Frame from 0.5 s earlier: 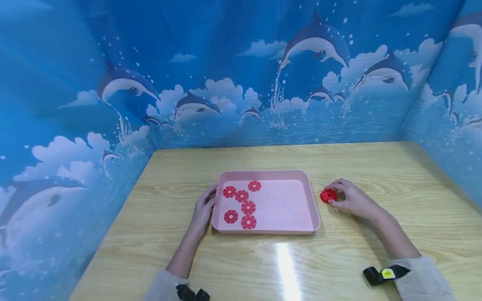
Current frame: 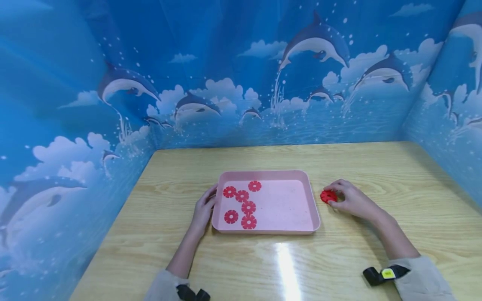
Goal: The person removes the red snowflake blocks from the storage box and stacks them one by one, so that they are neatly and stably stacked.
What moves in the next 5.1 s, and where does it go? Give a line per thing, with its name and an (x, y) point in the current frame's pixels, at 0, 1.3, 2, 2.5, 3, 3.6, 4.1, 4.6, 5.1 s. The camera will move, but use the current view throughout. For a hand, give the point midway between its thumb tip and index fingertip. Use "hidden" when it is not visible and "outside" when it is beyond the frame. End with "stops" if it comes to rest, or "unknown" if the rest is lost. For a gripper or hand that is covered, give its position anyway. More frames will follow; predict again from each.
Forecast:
right hand: (327, 197) (327, 195) (297, 194) (262, 211) (249, 222) (246, 225) (247, 225) (247, 224) (253, 220)

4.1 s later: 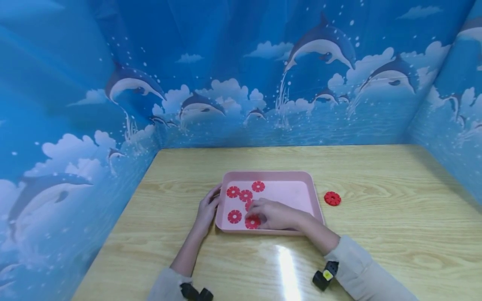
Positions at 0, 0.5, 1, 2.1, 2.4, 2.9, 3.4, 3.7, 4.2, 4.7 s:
red snowflake block: (252, 222) (254, 221) (260, 218) (294, 202) (303, 198) (321, 194) (332, 191) (334, 194) stops
right hand: (251, 225) (250, 224) (257, 221) (292, 205) (303, 201) (322, 197) (332, 194) (334, 195) stops

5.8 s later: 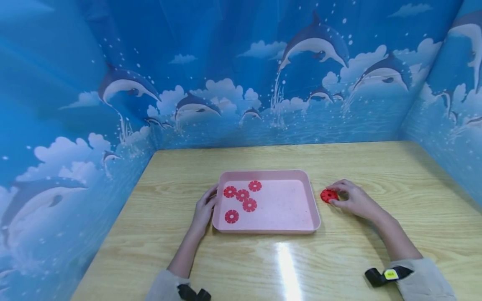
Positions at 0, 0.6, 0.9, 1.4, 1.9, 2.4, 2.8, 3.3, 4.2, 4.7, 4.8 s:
red snowflake block: (255, 186) (255, 186) (255, 186) (255, 186) (255, 186) (255, 186) (255, 186) (255, 186) (263, 185) (281, 183) (285, 184)
right hand: (328, 196) (329, 195) (329, 193) (318, 184) (275, 184) (256, 185) (255, 186) (255, 186) (263, 185) (283, 184) (287, 185)

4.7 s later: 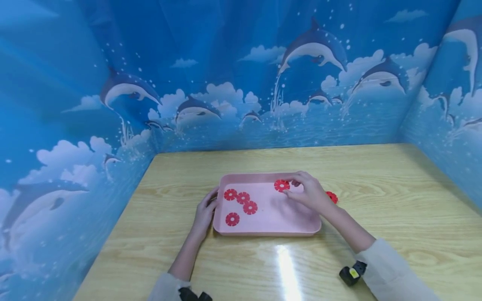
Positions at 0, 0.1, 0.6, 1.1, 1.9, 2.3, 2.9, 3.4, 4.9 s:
red snowflake block: (282, 185) (285, 186) (308, 185) (329, 185) (331, 194) (330, 195) stops
right hand: (283, 186) (288, 187) (312, 186) (333, 187) (336, 195) (335, 196) (335, 197) (335, 197) (318, 186)

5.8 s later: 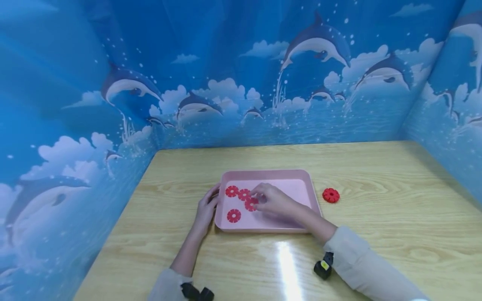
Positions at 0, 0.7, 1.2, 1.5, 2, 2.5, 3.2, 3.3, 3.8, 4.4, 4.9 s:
red snowflake block: (252, 204) (252, 204) (256, 200) (267, 197) (289, 194) (312, 189) (333, 187) (334, 188) (334, 191) stops
right hand: (251, 202) (251, 206) (255, 203) (267, 199) (290, 197) (313, 192) (334, 189) (335, 189) (336, 192) stops

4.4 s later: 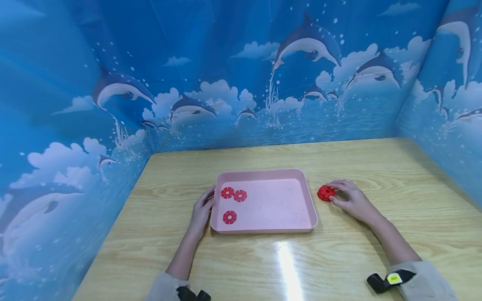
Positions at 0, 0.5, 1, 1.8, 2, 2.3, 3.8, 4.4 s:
right hand: (329, 192) (328, 193) (328, 193) (328, 193) (328, 193) (328, 193) (304, 188) (235, 212)

